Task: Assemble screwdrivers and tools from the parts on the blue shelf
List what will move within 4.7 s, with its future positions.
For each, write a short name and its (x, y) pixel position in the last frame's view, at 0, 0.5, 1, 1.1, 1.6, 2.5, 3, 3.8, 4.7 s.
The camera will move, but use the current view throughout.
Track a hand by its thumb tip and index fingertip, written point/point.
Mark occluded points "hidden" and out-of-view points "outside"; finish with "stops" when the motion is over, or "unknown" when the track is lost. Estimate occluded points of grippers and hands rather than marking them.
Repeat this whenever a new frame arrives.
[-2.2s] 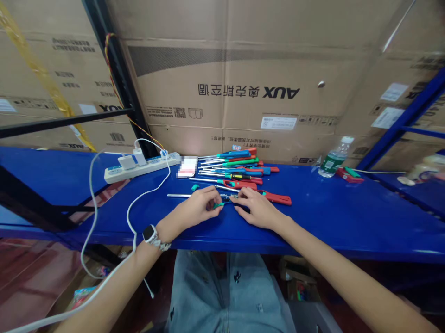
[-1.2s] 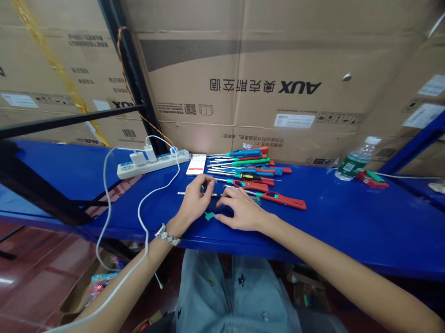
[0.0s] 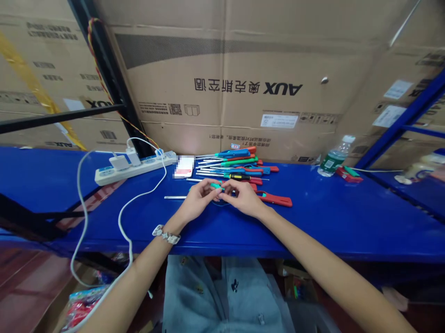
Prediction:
small green trigger piece: (216, 187) (223, 201) (220, 205) (221, 204) (220, 204) (222, 208) (218, 206) (217, 205) (226, 205)
left hand: (224, 190)/(222, 186) (218, 196)/(226, 195) (217, 197)/(218, 200) (219, 197)/(220, 200) (215, 196)/(221, 200) (219, 199)/(222, 200) (214, 201)/(218, 201) (215, 200)/(218, 202) (213, 204)/(220, 204)
right hand: (220, 195)/(220, 191) (224, 201)/(224, 199) (229, 197)/(230, 197) (228, 198)/(230, 198) (229, 196)/(229, 200) (227, 198)/(226, 197) (224, 203)/(223, 203) (226, 201)/(225, 204) (230, 203)/(226, 201)

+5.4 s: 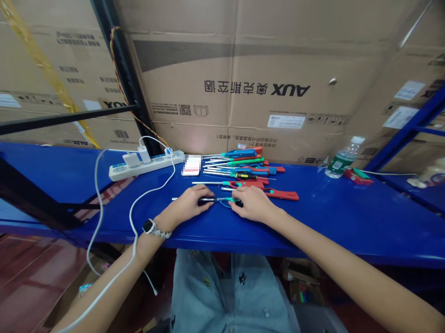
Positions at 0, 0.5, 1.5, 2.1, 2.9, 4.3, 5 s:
blue utility lighter body with metal nozzle: (225, 201) (225, 202) (224, 202) (225, 203) (227, 201) (236, 198) (236, 198)
blue lighter cover shell: hidden hidden hidden hidden hidden (243, 167) (244, 183)
left hand: (212, 202)/(216, 199) (213, 200)/(217, 201) (217, 200)/(220, 201) (216, 203)/(219, 204) (216, 198)/(219, 198) (232, 173)/(237, 168) (231, 171)/(234, 180)
right hand: (230, 202)/(236, 204) (231, 202)/(235, 204) (230, 203)/(234, 203) (230, 203)/(235, 203) (232, 201)/(235, 200) (251, 171)/(249, 167) (254, 183)/(256, 186)

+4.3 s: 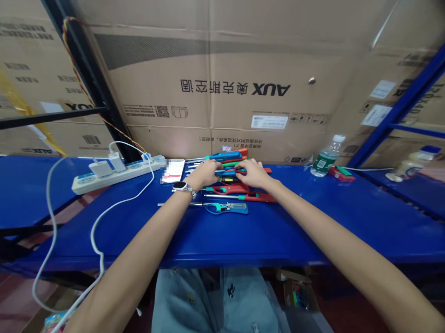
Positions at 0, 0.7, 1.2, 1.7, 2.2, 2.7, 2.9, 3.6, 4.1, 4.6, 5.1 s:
blue utility lighter body with metal nozzle: (219, 207) (219, 207) (219, 207) (219, 207) (219, 207) (219, 207) (219, 207) (210, 209) (212, 208) (215, 208) (215, 207)
blue lighter cover shell: (228, 170) (226, 189) (225, 189) (231, 189) (222, 194) (228, 192) (227, 200) (221, 205) stops
left hand: (216, 177)/(222, 171) (211, 177)/(216, 186) (215, 191)/(218, 186) (213, 178)/(214, 173) (218, 174)/(218, 166) (216, 184)/(203, 183) (214, 188)/(203, 189) (205, 198)/(206, 200) (206, 213)/(208, 203) (222, 216)/(222, 203) (224, 215)/(224, 201)
right hand: (236, 174)/(234, 170) (237, 188)/(240, 192) (231, 189)/(228, 184) (229, 190)/(226, 182) (218, 204)/(219, 180) (224, 202)/(222, 190) (222, 209)/(221, 196) (219, 212)/(218, 202) (220, 215)/(221, 205) (225, 204)/(222, 204) (227, 201)/(226, 200)

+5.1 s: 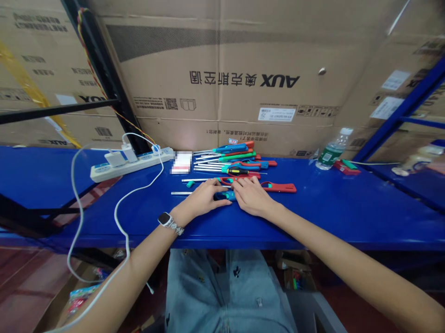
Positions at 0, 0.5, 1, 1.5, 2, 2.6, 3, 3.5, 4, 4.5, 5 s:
blue utility lighter body with metal nozzle: (224, 195) (223, 197) (223, 192) (223, 191) (223, 191) (216, 180) (212, 187) (228, 179) (225, 174) (219, 178) (206, 189)
blue lighter cover shell: (229, 195) (228, 197) (228, 193) (230, 192) (227, 191) (223, 186) (215, 202) (218, 190) (222, 179) (224, 186) (214, 200)
left hand: (231, 203)/(231, 191) (231, 206)/(233, 190) (224, 197)/(225, 191) (220, 194)/(219, 190) (225, 195)/(223, 193) (215, 167)/(223, 174) (220, 161)/(216, 173) (227, 183)/(225, 183) (227, 178)/(225, 183) (220, 156)/(225, 164) (206, 155)/(209, 175)
right hand: (234, 190)/(233, 190) (228, 193)/(234, 186) (227, 197)/(236, 191) (232, 196)/(235, 194) (227, 197)/(229, 192) (218, 188)/(220, 200) (209, 189)/(218, 208) (237, 165)/(235, 172) (229, 173)/(231, 172) (223, 179)/(226, 191) (209, 188)/(206, 192)

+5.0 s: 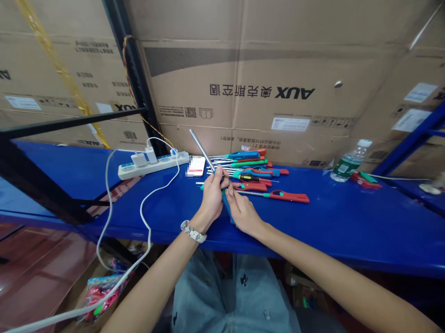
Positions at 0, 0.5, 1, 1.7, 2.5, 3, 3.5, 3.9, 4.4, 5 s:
blue utility lighter body with metal nozzle: (224, 192) (189, 172) (202, 178) (227, 188) (229, 191) (227, 190) (228, 189) (237, 187) (237, 186) (238, 180)
blue lighter cover shell: (227, 203) (187, 175) (199, 181) (191, 202) (193, 203) (193, 203) (192, 202) (201, 201) hidden hidden
green nozzle collar: (202, 188) (202, 188) (230, 184) (273, 178) (269, 178) (271, 178) (266, 178) (259, 178) (250, 179) (238, 180)
left hand: (223, 161)/(225, 180) (202, 167)/(195, 180) (207, 178)/(205, 185) (229, 190)/(224, 190) (231, 193)/(226, 192) (231, 192)/(226, 190) (229, 192)/(225, 191) (234, 190)/(231, 189) (234, 190)/(235, 174) (243, 185)/(245, 172)
right hand: (223, 192)/(219, 195) (211, 189)/(205, 185) (209, 192)/(208, 191) (275, 166)/(271, 167) (265, 169)/(258, 163) (263, 167)/(263, 162) (266, 169)/(270, 183) (240, 179)/(246, 189) (232, 180)/(239, 194) (236, 171)/(242, 176)

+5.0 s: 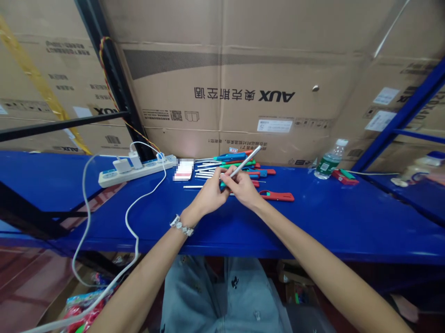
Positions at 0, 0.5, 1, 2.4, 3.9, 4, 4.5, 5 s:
blue utility lighter body with metal nozzle: (223, 184) (214, 188) (212, 189) (219, 191) (211, 209) stops
blue lighter cover shell: hidden (219, 193) (218, 193) (226, 196) (221, 208) stops
green nozzle collar: (222, 184) (198, 171) (197, 178) (205, 181) hidden (190, 212) (190, 212) hidden
black and yellow screwdriver: (235, 180) (235, 180) (235, 180) (235, 180) (235, 180) (235, 180) (233, 178) (230, 145)
left hand: (229, 189)/(230, 175) (209, 160)/(214, 175) (206, 166)/(215, 181) (208, 179)/(213, 180) (212, 187)/(215, 188) (212, 180)/(214, 182) (210, 178)/(211, 180) (220, 182)/(220, 178)
right hand: (219, 175)/(226, 180) (221, 186)/(223, 201) (222, 191)/(225, 200) (224, 202)/(226, 199) (247, 192)/(242, 191) (248, 189)/(243, 188) (238, 182)/(236, 179) (224, 149)/(226, 140)

